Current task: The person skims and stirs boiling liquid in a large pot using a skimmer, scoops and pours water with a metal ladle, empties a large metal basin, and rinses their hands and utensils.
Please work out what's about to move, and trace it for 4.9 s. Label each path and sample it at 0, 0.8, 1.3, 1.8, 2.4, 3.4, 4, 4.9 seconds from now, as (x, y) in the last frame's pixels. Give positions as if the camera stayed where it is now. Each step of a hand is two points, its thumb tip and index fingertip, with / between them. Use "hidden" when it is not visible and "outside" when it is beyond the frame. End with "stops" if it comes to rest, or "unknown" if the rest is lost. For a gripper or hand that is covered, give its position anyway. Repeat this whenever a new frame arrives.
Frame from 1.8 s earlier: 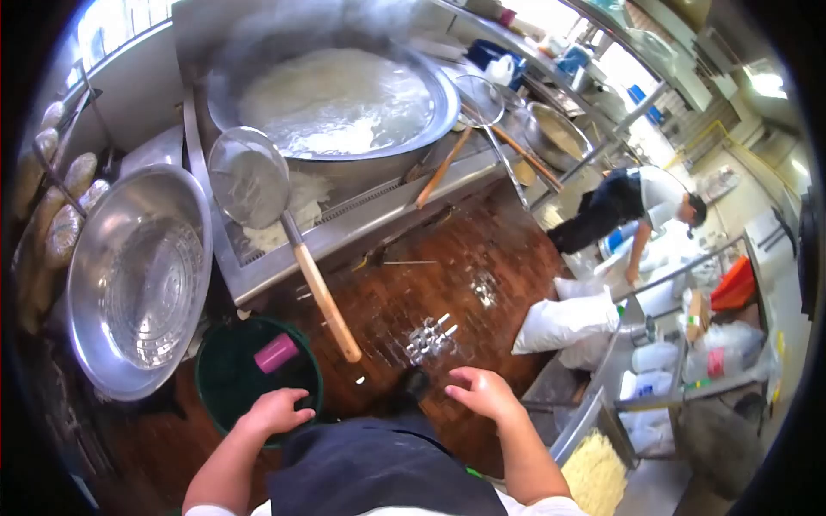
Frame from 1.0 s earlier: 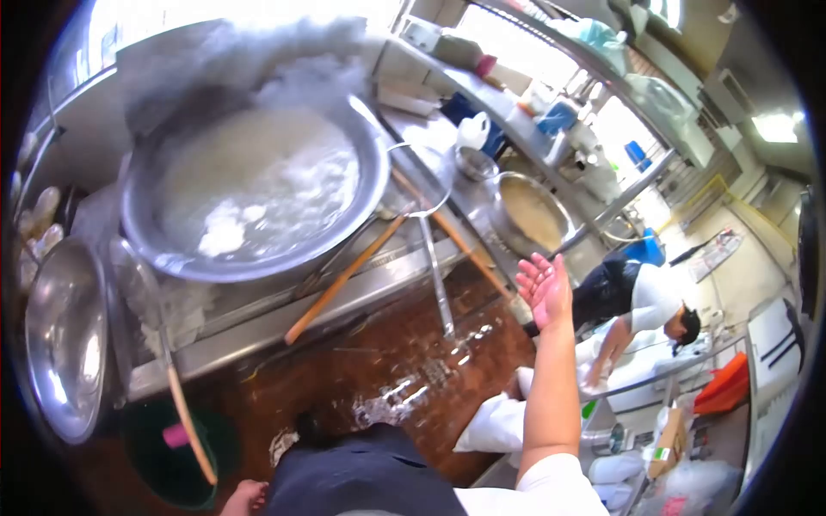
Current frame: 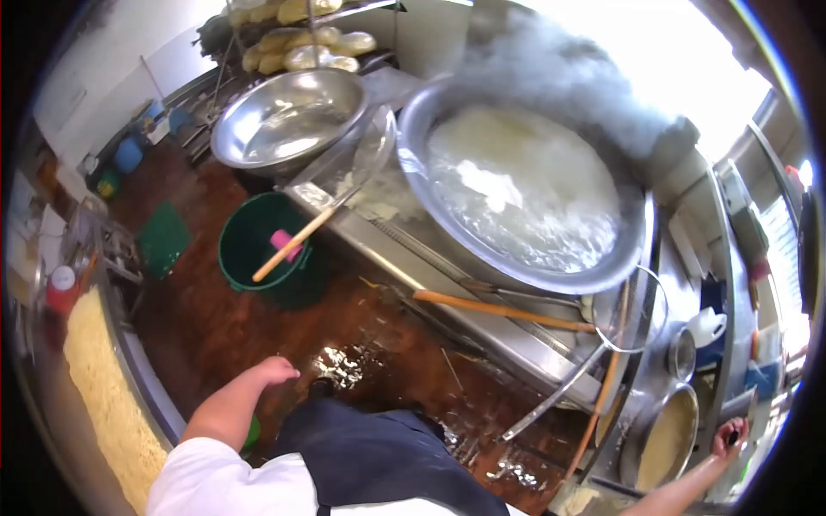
mesh skimmer with wooden handle: (355, 184) (358, 183) (353, 169) (361, 162) stops
steel saucepan-style ladle: (738, 410) (589, 245) (396, 115) (387, 92) (398, 109) (342, 196) (209, 254) (207, 231)
left hand: (299, 376)/(292, 377) (286, 262)/(285, 252) (283, 264)/(283, 263) (291, 241)/(294, 239) (301, 242)/(302, 241) (253, 247)/(248, 244) (219, 368)/(219, 377) (165, 244)/(170, 249)
right hand: (746, 420)/(743, 425) (604, 343)/(594, 324) (376, 154)/(383, 158) (367, 117)/(370, 121) (373, 158)/(386, 157) (323, 284)/(334, 275) (213, 296)/(221, 292) (196, 272)/(202, 272)

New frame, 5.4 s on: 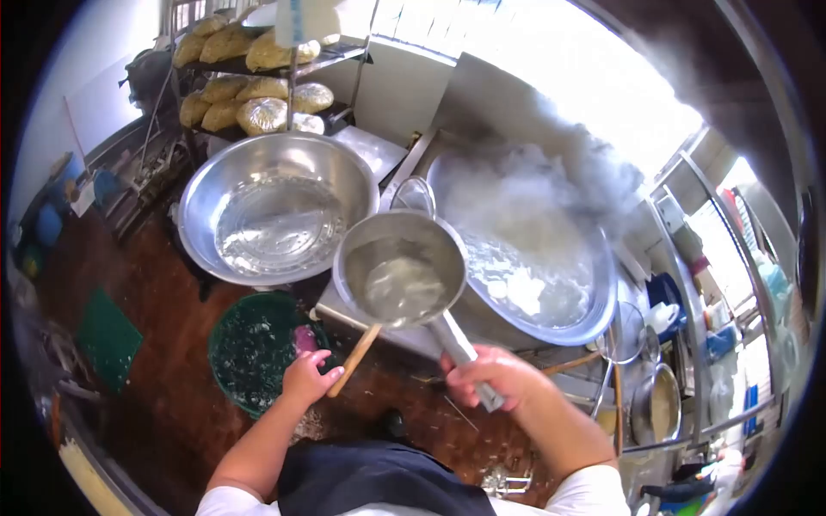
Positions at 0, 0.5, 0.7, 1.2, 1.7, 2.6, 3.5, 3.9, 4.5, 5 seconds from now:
steel saucepan-style ladle: (404, 275) (490, 176) (493, 189) (478, 227) (396, 232) (369, 189) (245, 359) (253, 372) (279, 319) (518, 248)
left hand: (340, 373)/(326, 356) (393, 301)/(383, 296) (417, 231)/(418, 243) (413, 252)/(411, 253) (437, 288)/(441, 292) (401, 230)/(393, 233) (254, 493)/(256, 495) (248, 482)/(247, 482) (323, 384)/(328, 384) (325, 356)/(319, 345)
right hand: (455, 379)/(449, 368) (503, 226)/(510, 229) (513, 241)/(518, 241) (515, 291)/(513, 289) (424, 309)/(416, 306) (387, 251)/(382, 238) (285, 391)/(285, 379) (269, 401)/(278, 402) (326, 395)/(326, 392) (528, 308)/(524, 307)

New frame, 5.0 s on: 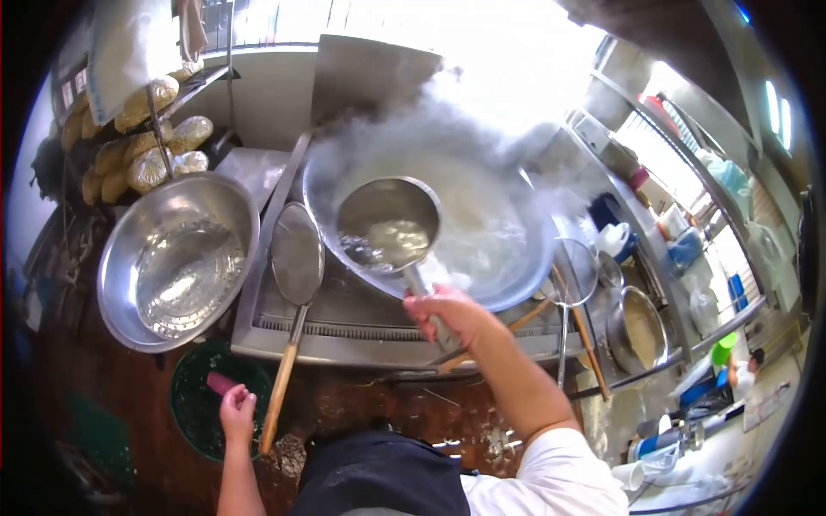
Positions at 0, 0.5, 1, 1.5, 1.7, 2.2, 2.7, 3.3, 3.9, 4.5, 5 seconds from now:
mesh skimmer with wooden handle: (302, 301) (302, 301) (306, 303) (295, 241) (274, 242) (353, 192) (534, 183) (463, 230) (397, 254) (382, 242) (369, 266)
steel saucepan-style ladle: (391, 232) (501, 164) (456, 227) (324, 303) (308, 291) (284, 292) (284, 292) (284, 292) (284, 292) (273, 299) (246, 334)
left hand: (251, 398)/(243, 388) (256, 413)/(246, 404) (289, 424)/(282, 415) (255, 408)/(247, 391) (241, 407)/(234, 389) (338, 392)/(315, 346) (270, 463)/(261, 456) (297, 457)/(298, 461) (251, 411)/(268, 415) (289, 393)/(283, 385) (279, 415)/(275, 406)
right hand: (409, 305)/(410, 301) (523, 219)/(525, 204) (475, 300)/(473, 292) (345, 370)/(343, 366) (296, 344)/(296, 350) (311, 340)/(312, 336) (540, 241)/(542, 237) (490, 273)/(491, 267) (443, 305)/(428, 306) (411, 364)/(412, 344) (413, 386)/(419, 367)

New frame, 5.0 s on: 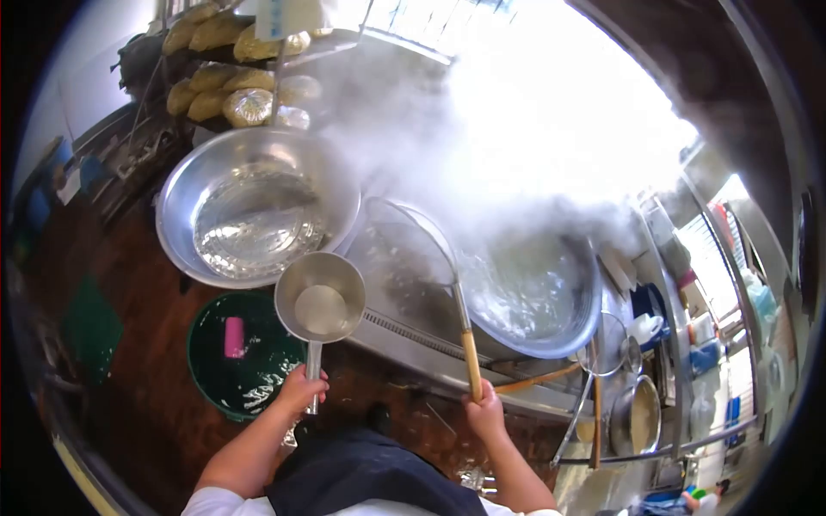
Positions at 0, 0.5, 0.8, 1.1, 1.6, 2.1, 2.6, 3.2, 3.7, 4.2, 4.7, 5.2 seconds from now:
mesh skimmer with wooden handle: (452, 281) (495, 252) (543, 256) (574, 258) (516, 239) (481, 241) (446, 276) (591, 282) (540, 280) (483, 269) (451, 277) (587, 296)
left hand: (326, 388)/(323, 379) (321, 349)/(330, 350) (336, 345)/(341, 343) (286, 332)/(303, 350) (278, 456)/(269, 464) (257, 412)/(253, 415) (253, 420)/(252, 425) (255, 413)/(251, 416) (283, 435)/(282, 440) (264, 417)/(263, 420) (250, 420)/(249, 424) (266, 425)/(265, 428)
right hand: (464, 399)/(474, 384) (489, 368)/(492, 355) (578, 321)/(580, 319) (567, 297)/(568, 299) (513, 276)/(514, 278) (483, 310)/(475, 306) (447, 393)/(453, 381) (573, 334)/(575, 333) (539, 329)/(540, 331) (505, 334)/(494, 332) (451, 396)/(455, 388) (565, 354)/(570, 353)

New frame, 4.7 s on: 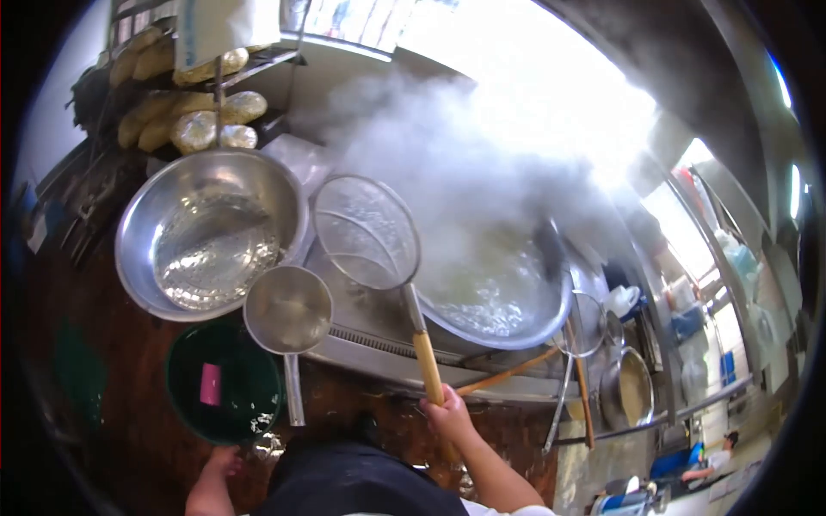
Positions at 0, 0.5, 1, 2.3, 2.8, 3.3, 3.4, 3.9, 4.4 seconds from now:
mesh skimmer with wooden handle: (404, 283) (553, 282) (490, 306) (547, 266) (514, 252) (454, 243) (449, 250) (435, 278) (419, 290)
left hand: (236, 448)/(236, 452) (252, 451)/(252, 454) (263, 455)/(264, 459) (242, 442)/(242, 445) (274, 464)/(274, 470) (266, 446)/(266, 450) (257, 447)/(256, 450) (244, 457)/(243, 458) (239, 442)/(239, 446)
right hand: (422, 403)/(425, 394) (538, 343)/(543, 342) (501, 349)/(504, 350) (529, 324)/(533, 325) (510, 293)/(510, 296) (458, 291)/(454, 294) (455, 293)/(449, 293) (434, 385)/(434, 374) (430, 414)/(435, 401)

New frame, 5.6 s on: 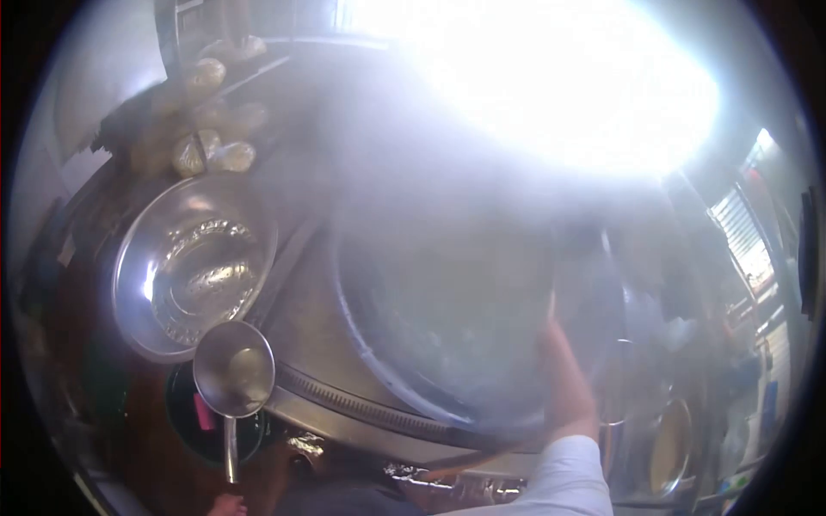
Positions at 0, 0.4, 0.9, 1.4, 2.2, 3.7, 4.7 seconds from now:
mesh skimmer with wooden handle: (552, 286) (472, 277) (410, 355) (370, 347) (539, 352) (517, 355) (482, 272)
left hand: (240, 495)/(241, 499) (243, 491)/(245, 493) (223, 468)/(225, 469) (230, 460)/(232, 464) (233, 490)/(235, 490) (224, 468)/(227, 471) (239, 491)/(242, 493)
right hand: (535, 330)/(538, 330) (465, 338)/(467, 338) (426, 461)/(421, 446) (389, 486)/(405, 474) (531, 420)/(531, 421) (482, 454)/(492, 444) (485, 339)/(488, 338)

